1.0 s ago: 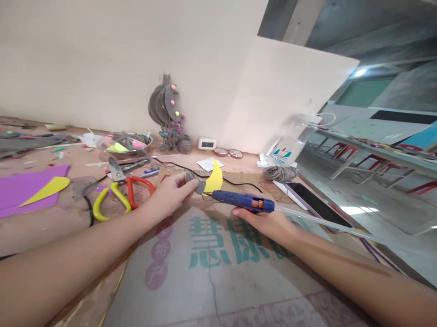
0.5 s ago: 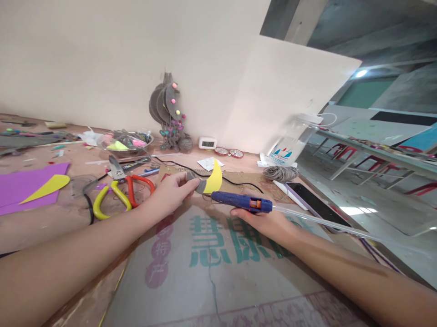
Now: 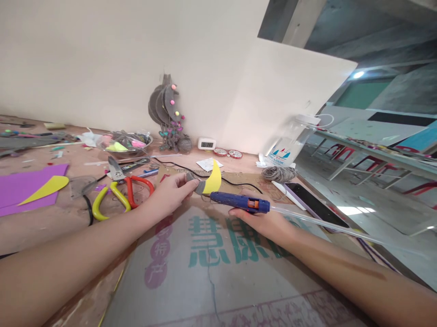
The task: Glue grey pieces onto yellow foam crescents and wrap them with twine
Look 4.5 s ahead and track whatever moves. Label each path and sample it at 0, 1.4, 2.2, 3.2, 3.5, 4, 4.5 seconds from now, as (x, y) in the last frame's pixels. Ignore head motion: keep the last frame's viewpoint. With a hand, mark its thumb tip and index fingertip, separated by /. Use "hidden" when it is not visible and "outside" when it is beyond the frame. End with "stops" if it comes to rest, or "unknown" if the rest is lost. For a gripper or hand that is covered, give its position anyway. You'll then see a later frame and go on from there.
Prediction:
blue hot glue gun: (238, 201) (242, 195) (242, 193) (276, 143) (225, 148) (222, 154) (227, 155)
loose length of twine: hidden hidden hidden (281, 225) (281, 225) (281, 225) (211, 203)
right hand: (229, 210)/(240, 209) (233, 203)/(236, 200) (235, 201)/(236, 200) (268, 149)/(257, 156) (224, 156)/(226, 155) (232, 164)/(232, 161) (215, 212)/(208, 210)

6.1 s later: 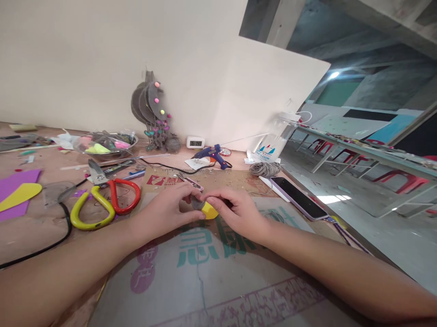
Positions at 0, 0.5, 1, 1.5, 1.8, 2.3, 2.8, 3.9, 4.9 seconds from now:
yellow foam crescent with grey piece: (208, 209) (211, 208) (210, 203) (212, 207) (209, 205) (205, 206) (203, 202) (206, 201) (211, 198)
loose length of twine: hidden hidden (262, 221) (259, 221) (253, 218) (227, 206) (244, 214) (255, 216) (232, 214)
left hand: (205, 216)/(203, 202) (202, 215)/(202, 202) (202, 212)/(201, 201) (200, 217)/(203, 205) (198, 204)/(200, 202) (193, 189)/(195, 177) (188, 183)/(195, 186) (190, 181)/(194, 185) (191, 190)/(199, 182)
right hand: (210, 199)/(201, 201) (213, 196)/(206, 199) (219, 200)/(219, 205) (217, 194)/(210, 184) (219, 187)/(213, 180) (211, 202)/(204, 197) (222, 182)/(215, 175) (226, 179)/(219, 173) (216, 197)/(211, 194)

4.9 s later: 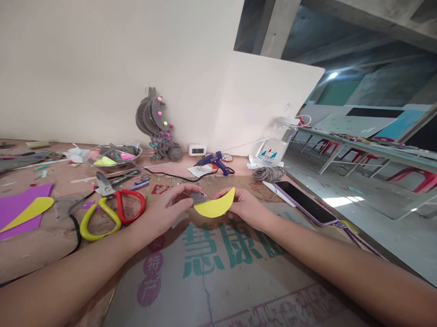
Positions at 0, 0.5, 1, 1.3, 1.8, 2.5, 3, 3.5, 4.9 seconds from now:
yellow foam crescent with grey piece: (214, 206) (216, 207) (217, 208) (216, 209) (222, 219) (215, 196) (214, 200) (215, 202) (215, 196)
loose length of twine: (236, 222) hidden hidden hidden hidden (232, 219) (229, 222) (230, 221) (226, 218)
left hand: (194, 199)/(201, 191) (200, 208)/(202, 189) (202, 207)/(203, 189) (201, 201)/(203, 191) (201, 212)/(207, 197) (200, 199)/(198, 182) (199, 196)/(187, 209) (195, 193)/(190, 205) (195, 193)/(191, 207)
right hand: (219, 205)/(214, 202) (219, 207)/(214, 201) (218, 207)/(214, 202) (217, 209)/(213, 203) (216, 204)/(214, 203) (217, 197)/(219, 205) (217, 201)/(219, 207) (216, 207)/(209, 196) (220, 193)/(224, 205)

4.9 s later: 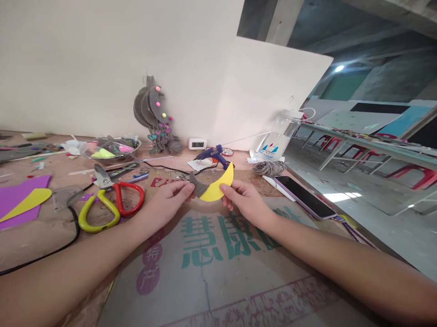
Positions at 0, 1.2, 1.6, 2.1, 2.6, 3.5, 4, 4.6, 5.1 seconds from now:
yellow foam crescent with grey piece: (215, 189) (215, 189) (215, 188) (209, 180) (211, 179) (210, 214) (206, 212) (209, 211) (205, 207)
loose length of twine: (225, 211) (229, 212) (225, 211) (220, 195) (221, 193) (214, 200) (212, 197) (195, 202) (202, 213)
left hand: (195, 186)/(191, 200) (194, 183)/(191, 194) (197, 188)/(192, 194) (193, 182)/(187, 189) (193, 184)/(188, 189) (201, 190)/(204, 191) (196, 187)/(197, 184) (198, 191)/(201, 193) (194, 186)/(196, 193)
right hand: (220, 186)/(223, 199) (222, 184)/(224, 197) (216, 194)/(216, 194) (219, 191)/(214, 196) (221, 186)/(224, 195) (222, 206)/(217, 207) (224, 194)/(221, 185) (210, 197)/(213, 207) (222, 185)/(215, 186)

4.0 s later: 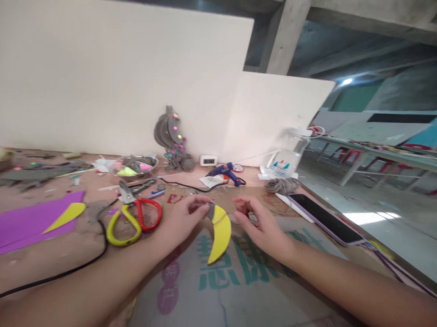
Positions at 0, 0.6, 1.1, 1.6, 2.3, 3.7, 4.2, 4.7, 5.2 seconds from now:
blue hot glue gun: (225, 171) (225, 171) (225, 171) (225, 171) (225, 171) (225, 171) (225, 168) (236, 174) (253, 182)
yellow foam crescent with grey piece: (221, 230) (224, 229) (220, 225) (222, 228) (220, 223) (219, 221) (218, 221) (218, 221) (212, 212)
loose length of twine: (231, 218) (231, 219) (231, 233) (233, 237) (234, 234) (220, 232) stops
left hand: (211, 204)/(212, 201) (214, 208)/(215, 210) (210, 204)/(211, 210) (211, 206)/(213, 211) (210, 201)/(207, 212) (206, 201)/(204, 210) (206, 202)/(207, 208) (206, 202)/(207, 208) (203, 193)/(201, 205)
right hand: (238, 213)/(235, 203) (224, 215)/(228, 225) (235, 203)/(229, 203) (227, 212)/(229, 223) (233, 206)/(233, 219) (248, 183)/(244, 177) (223, 176)/(229, 175) unknown

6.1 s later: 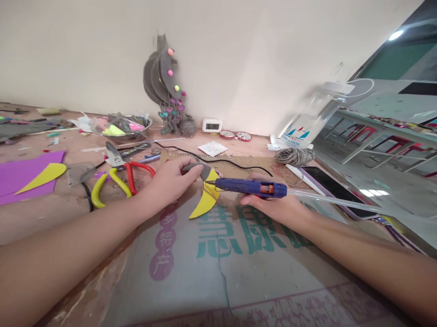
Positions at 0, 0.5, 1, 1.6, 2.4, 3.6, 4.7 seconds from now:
blue hot glue gun: (250, 187) (247, 188) (245, 188) (245, 188) (246, 188) (250, 181) (253, 177)
right hand: (238, 199)/(250, 195) (236, 200)/(249, 198) (235, 200)/(246, 196) (234, 201)/(246, 198) (237, 199)/(247, 197) (241, 192)/(253, 190) (243, 186)/(249, 184)

